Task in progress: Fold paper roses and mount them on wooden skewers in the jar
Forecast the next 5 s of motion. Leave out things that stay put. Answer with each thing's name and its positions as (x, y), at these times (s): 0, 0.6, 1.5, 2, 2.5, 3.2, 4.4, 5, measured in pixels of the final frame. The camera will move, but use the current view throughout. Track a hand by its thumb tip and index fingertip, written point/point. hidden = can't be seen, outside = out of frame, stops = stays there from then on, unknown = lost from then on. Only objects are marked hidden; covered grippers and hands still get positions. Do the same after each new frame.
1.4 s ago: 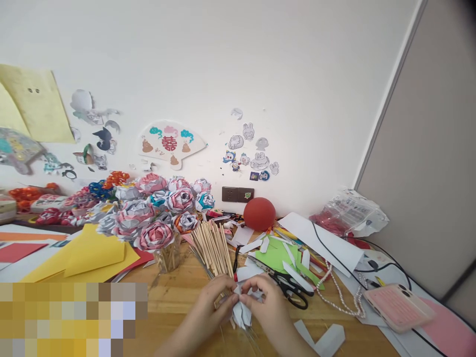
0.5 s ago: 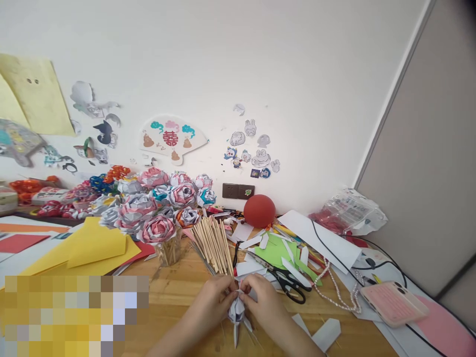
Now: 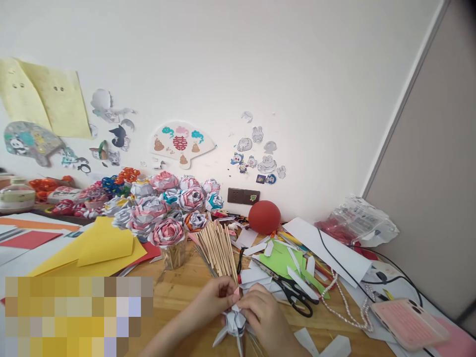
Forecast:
white and pink paper rose: (235, 319) (231, 306) (245, 312) (245, 307) (246, 304) (242, 332) (237, 328) (234, 326)
left hand: (244, 295)/(235, 299) (237, 279)/(229, 287) (247, 295)/(245, 295) (242, 299)/(244, 298) (241, 300)/(244, 307) (249, 314)/(237, 312) (242, 299)/(236, 302) (241, 295)/(231, 300)
right hand: (243, 305)/(234, 312) (243, 314)/(233, 309) (252, 296)/(251, 294) (250, 296)/(249, 303) (252, 298)/(249, 304) (247, 316)/(248, 308) (243, 309)/(240, 313) (242, 311)/(233, 319)

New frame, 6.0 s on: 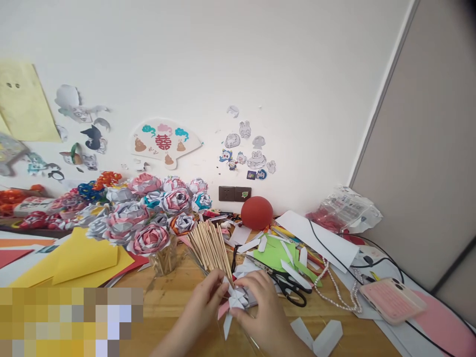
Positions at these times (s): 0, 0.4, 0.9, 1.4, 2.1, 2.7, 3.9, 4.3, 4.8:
white and pink paper rose: (237, 299) (242, 289) (240, 296) (239, 303) (236, 299) (238, 299) (236, 328) (236, 327) (233, 322)
left hand: (232, 281)/(228, 292) (225, 283)/(230, 286) (231, 289)/(232, 292) (236, 294)/(234, 295) (230, 292)/(232, 290) (233, 298)/(238, 301) (234, 309)/(233, 313) (237, 297)/(233, 307) (235, 286)/(228, 298)
right hand: (238, 306)/(235, 290) (253, 276)/(249, 270) (251, 286)/(246, 275) (242, 296)/(241, 293) (243, 295)/(236, 289) (242, 295)/(239, 297) (242, 309)/(237, 307) (241, 304)/(231, 306) (239, 310)/(230, 321)

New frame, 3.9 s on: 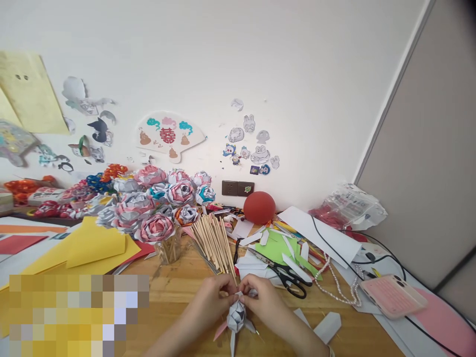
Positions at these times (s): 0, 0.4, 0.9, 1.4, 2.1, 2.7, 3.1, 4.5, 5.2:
white and pink paper rose: (237, 315) (237, 315) (235, 310) (232, 298) (241, 284) (241, 290) (244, 287) (241, 317) (239, 314)
left hand: (235, 297)/(234, 302) (238, 287)/(234, 296) (237, 276)/(229, 288) (231, 268)/(226, 282) (236, 278)/(237, 274) (238, 279)/(235, 280) (237, 288)/(244, 277) (242, 304)/(234, 302) (241, 291)/(232, 295)
right hand: (243, 298)/(239, 296) (242, 294)/(233, 295) (241, 298)/(232, 308) (238, 307)/(227, 293) (249, 272)/(248, 270) (241, 285)/(240, 276) (250, 279)/(243, 275) (243, 301)/(246, 297) (239, 294)/(234, 301)

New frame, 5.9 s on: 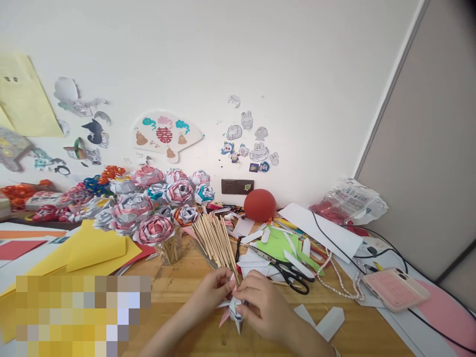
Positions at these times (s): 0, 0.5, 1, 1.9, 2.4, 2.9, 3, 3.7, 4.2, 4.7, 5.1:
white and pink paper rose: (236, 308) (234, 302) (242, 293) (246, 290) (246, 290) (247, 311) (247, 313) (245, 305) (245, 307) (244, 308) (243, 312)
left hand: (241, 280)/(233, 289) (237, 276)/(230, 285) (238, 276)/(237, 279) (242, 286)/(245, 281) (243, 287)/(244, 283) (249, 295)/(239, 298) (250, 299)/(240, 302) (242, 289)/(240, 292) (245, 290)/(243, 292) (240, 291)/(240, 300) (244, 288)/(242, 291)
right hand: (237, 308)/(231, 305) (243, 300)/(232, 298) (247, 277)/(246, 273) (249, 278)/(244, 275) (249, 279)/(248, 279) (246, 295)/(250, 293) (245, 298)/(249, 294) (244, 289)/(246, 289) (250, 291)/(247, 286) (248, 293)/(244, 291) (248, 295)/(243, 297)

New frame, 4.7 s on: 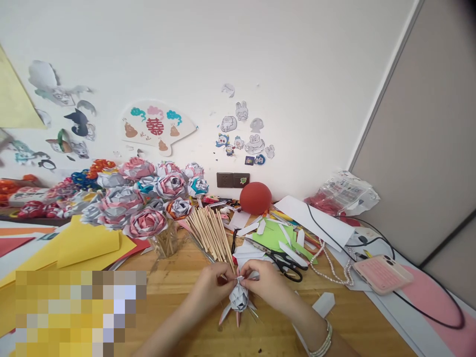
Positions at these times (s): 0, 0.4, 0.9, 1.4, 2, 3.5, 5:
white and pink paper rose: (239, 297) (238, 301) (237, 299) (235, 285) (237, 274) (237, 285) (233, 304)
left hand: (235, 282)/(235, 289) (239, 278)/(237, 281) (235, 276)/(230, 283) (229, 267)/(227, 274) (224, 269)/(224, 268) (235, 276)/(236, 281) (236, 278)/(238, 276)
right hand: (243, 283)/(239, 281) (243, 285)/(238, 287) (244, 289)/(234, 296) (256, 277)/(238, 279) (249, 258)/(245, 259) (238, 278)/(240, 276) (240, 287)/(235, 288)

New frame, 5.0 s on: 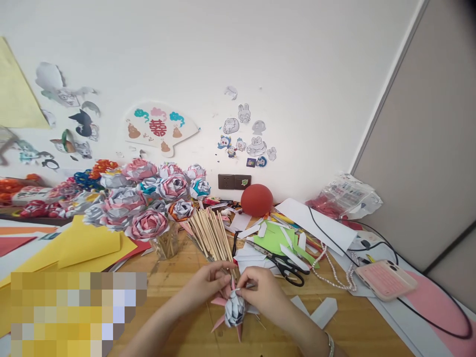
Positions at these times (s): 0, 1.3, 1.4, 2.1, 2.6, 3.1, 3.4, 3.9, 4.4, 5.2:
white and pink paper rose: (234, 308) (235, 265) (237, 269) (241, 287) (240, 290) (239, 301) (238, 307) (236, 303) (235, 305) (231, 296)
left hand: (238, 281)/(239, 279) (223, 261)/(218, 265) (226, 266)/(220, 269) (235, 281)/(239, 267) (237, 275)/(239, 274) (240, 279)/(233, 283) (243, 289)/(234, 287) (234, 285)/(234, 293) (237, 281)/(235, 282) (228, 269)/(226, 280)
right hand: (241, 290)/(236, 292) (249, 262)/(248, 252) (248, 262)/(249, 250) (248, 276)/(241, 258) (242, 277)/(240, 274) (241, 282)/(242, 277) (239, 290)/(242, 284) (242, 288)/(240, 286) (240, 288)/(235, 293) (239, 289)/(228, 289)

